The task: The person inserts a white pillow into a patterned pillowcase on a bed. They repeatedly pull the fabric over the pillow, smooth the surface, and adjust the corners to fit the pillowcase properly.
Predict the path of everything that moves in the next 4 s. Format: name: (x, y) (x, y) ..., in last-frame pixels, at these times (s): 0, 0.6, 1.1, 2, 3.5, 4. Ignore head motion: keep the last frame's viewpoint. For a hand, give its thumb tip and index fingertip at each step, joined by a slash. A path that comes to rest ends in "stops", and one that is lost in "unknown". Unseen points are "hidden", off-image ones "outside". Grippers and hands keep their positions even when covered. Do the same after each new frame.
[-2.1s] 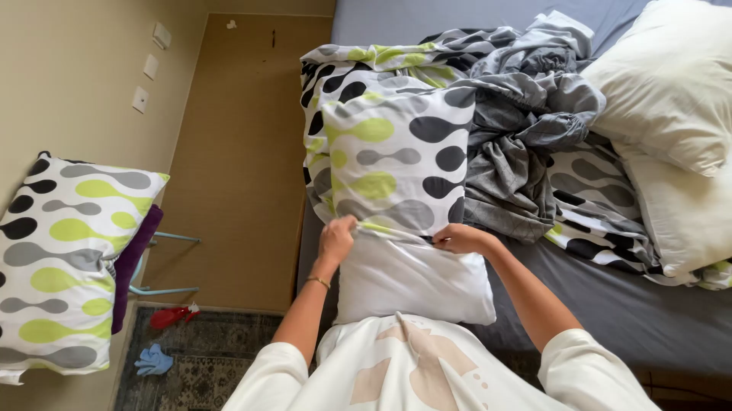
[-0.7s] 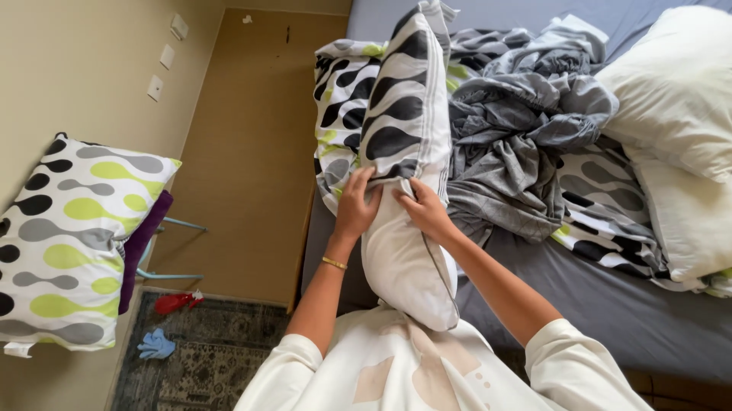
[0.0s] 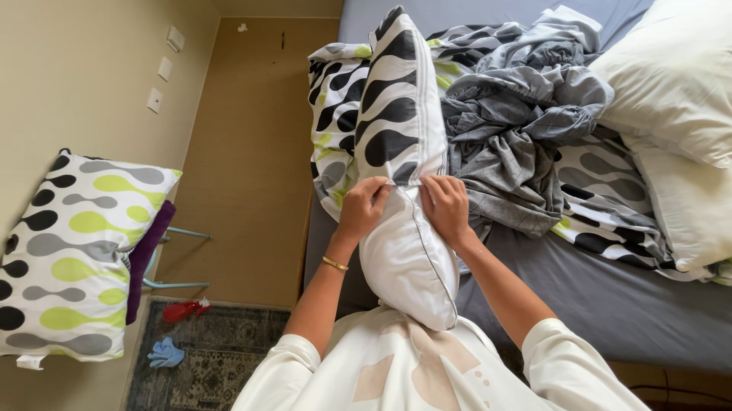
white pillow: (408, 251) (409, 259) (416, 270) (421, 279) (398, 243) (406, 246)
patterned pillowcase with striped back: (400, 105) (393, 115) (401, 130) (398, 140) (398, 122) (400, 126)
left hand: (392, 186)/(392, 184) (381, 196)/(389, 197) (392, 227)/(402, 231) (396, 244)/(405, 251) (343, 219)/(340, 213) (361, 200)/(361, 195)
right hand: (420, 185)/(419, 177) (431, 191)/(424, 189) (435, 201)/(431, 199) (438, 213)/(431, 212) (410, 206)/(405, 199) (435, 183)/(428, 182)

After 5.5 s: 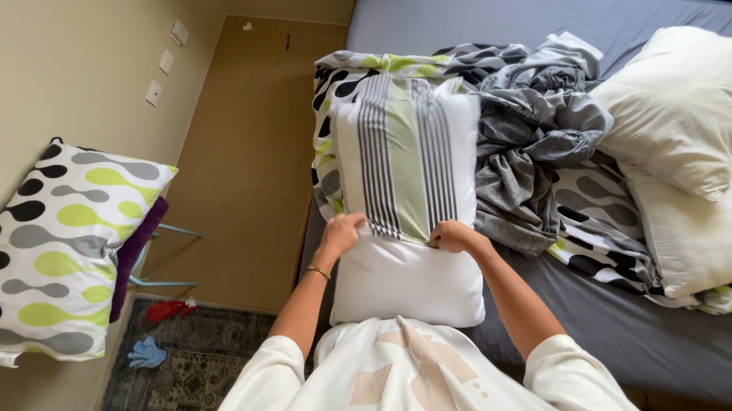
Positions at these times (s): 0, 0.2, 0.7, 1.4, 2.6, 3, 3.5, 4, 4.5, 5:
white pillow: (408, 280) (411, 280) (407, 275) (403, 280) (434, 278) (434, 261) (421, 256) (424, 199) (422, 171) (424, 184)
patterned pillowcase with striped back: (406, 158) (414, 159) (405, 158) (405, 155) (423, 162) (426, 150) (411, 165) (414, 104) (414, 91) (415, 105)
left hand: (352, 226)/(367, 225) (361, 251)/(374, 250) (386, 241)/(383, 231) (401, 244)/(402, 230) (399, 252)/(397, 247) (422, 190)/(409, 170) (412, 219)/(399, 202) (416, 151)/(403, 129) (409, 99)/(403, 77) (416, 124)/(405, 102)
right hand: (440, 242)/(430, 247) (440, 224)/(432, 223) (423, 245)/(424, 231) (420, 244)/(424, 230) (463, 225)/(470, 218) (431, 208)/(442, 184) (425, 224)/(435, 202) (424, 162)/(434, 136) (428, 113)/(439, 93) (430, 135)/(441, 111)

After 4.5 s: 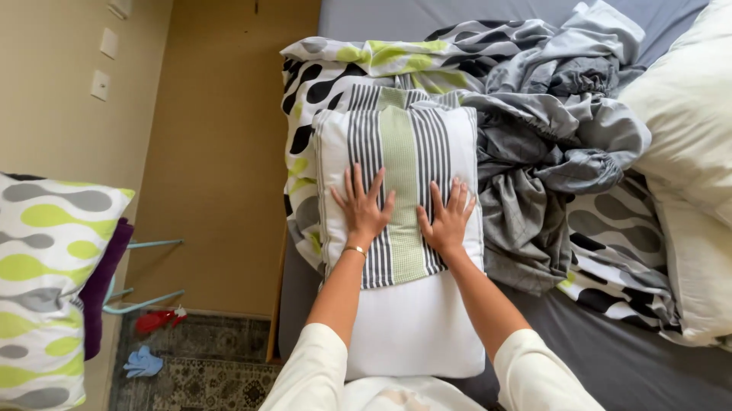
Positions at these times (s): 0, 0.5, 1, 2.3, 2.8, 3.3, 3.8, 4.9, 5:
white pillow: (409, 323) (413, 327) (411, 301) (429, 346) (418, 377) outside outside outside outside
patterned pillowcase with striped back: (398, 186) (401, 197) (399, 182) (423, 200) (411, 227) (403, 289) (401, 302) (428, 277) (425, 277)
left hand: (392, 193)/(383, 168) (402, 216)/(388, 191) (404, 219)/(395, 196) (412, 286)/(392, 266) (387, 263)/(371, 245) (385, 283)/(374, 255) (391, 284)/(366, 255) (357, 348)/(360, 345) (353, 348)/(356, 346)
right hand: (417, 207)/(431, 182) (421, 227)/(434, 202) (417, 220)/(431, 199) (457, 290)/(482, 269) (472, 279)/(483, 258) (427, 278)/(463, 250) (437, 284)/(461, 254) (487, 368)/(476, 367) (473, 373)/(461, 374)

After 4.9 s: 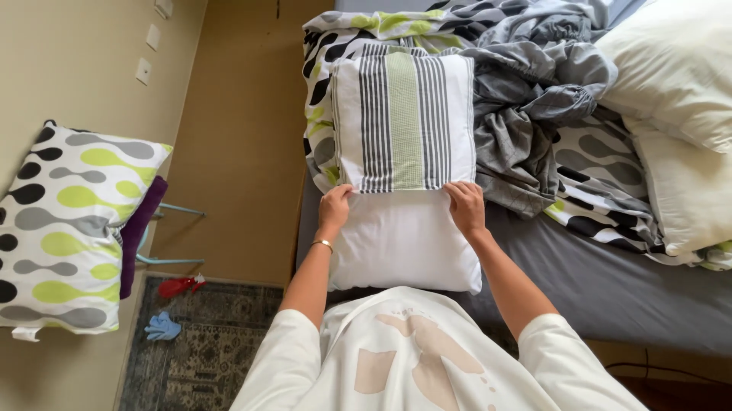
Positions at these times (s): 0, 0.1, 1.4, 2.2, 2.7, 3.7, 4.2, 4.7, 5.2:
white pillow: (403, 240) (401, 239) (402, 249) (404, 252) (404, 249) (422, 233) (420, 240) (417, 234) (407, 234)
patterned pillowcase with striped back: (404, 121) (401, 122) (400, 129) (397, 135) (395, 133) (414, 108) (405, 100) (409, 108) (393, 105)
left hand: (352, 193)/(355, 191) (350, 192)/(352, 190) (348, 195)/(355, 194) (348, 222)/(344, 226) (367, 215)/(358, 211) (384, 186)/(389, 186) (385, 186)/(382, 169) (406, 192)/(392, 165) (386, 175)/(381, 172)
right hand: (449, 189)/(440, 187) (440, 198)/(430, 198) (437, 204)/(428, 204) (432, 206)/(432, 205) (460, 195)/(455, 189) (471, 160)/(477, 158) (410, 184)/(398, 173) (438, 172)/(432, 159) (430, 164)/(423, 160)

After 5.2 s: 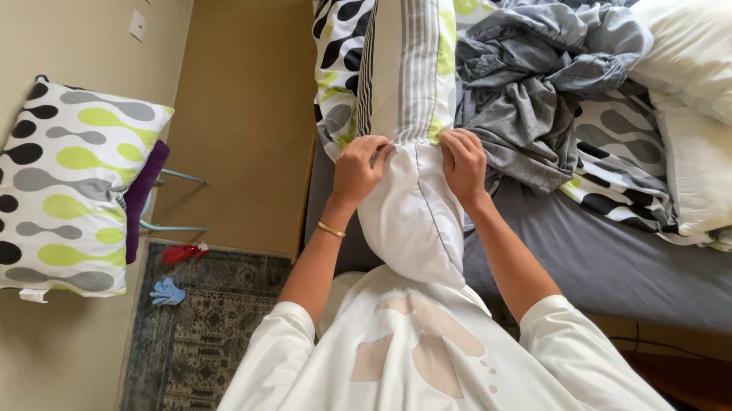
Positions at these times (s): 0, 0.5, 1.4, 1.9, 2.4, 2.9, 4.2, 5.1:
white pillow: (414, 211) (404, 220) (409, 234) (405, 247) (410, 226) (436, 207) (409, 215) (399, 231)
patterned pillowcase with striped back: (407, 69) (386, 68) (402, 77) (389, 87) (390, 66) (450, 67) (417, 85) (422, 107)
left hand: (395, 147)/(390, 143) (386, 148)/(384, 144) (393, 181)/(396, 186) (387, 188)/(391, 188) (389, 171)/(394, 170) (350, 159)/(355, 156) (335, 159)/(339, 159) (343, 180)/(358, 177)
right hand: (443, 137)/(436, 132) (421, 149)/(412, 149) (437, 171)/(426, 178) (419, 201)/(417, 207) (442, 151)/(435, 155) (368, 166)/(363, 166) (448, 165)/(444, 161) (447, 205)/(442, 207)

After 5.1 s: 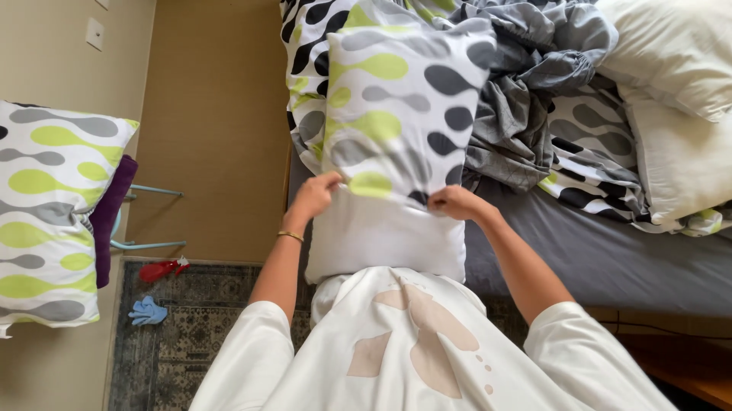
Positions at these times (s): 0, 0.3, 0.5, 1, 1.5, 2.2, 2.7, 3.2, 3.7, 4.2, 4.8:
white pillow: (387, 236) (395, 240) (389, 240) (388, 240) (387, 244) (404, 219) (393, 225) (399, 222) (394, 225) (397, 246) (402, 251)
patterned pillowcase with striped back: (403, 112) (401, 109) (392, 111) (403, 120) (408, 119) (410, 88) (390, 78) (401, 76) (389, 80) (390, 94) (399, 102)
left hand: (328, 189)/(343, 185) (340, 216)/(350, 215) (323, 201)/(334, 200) (327, 185)/(334, 185) (330, 204)/(336, 202) (387, 171)/(380, 144) (369, 166)/(369, 150) (381, 162)/(383, 155) (371, 155)/(372, 148) (375, 183)/(380, 187) (380, 212)/(378, 218)
right hand: (433, 208)/(428, 209) (445, 177)/(436, 177) (431, 209)/(432, 212) (435, 218)/(432, 223) (437, 223)/(435, 224) (462, 133)/(458, 137) (393, 166)/(383, 155) (416, 162)/(409, 149) (417, 165)/(415, 168) (418, 207)/(415, 212) (423, 194)/(418, 195)

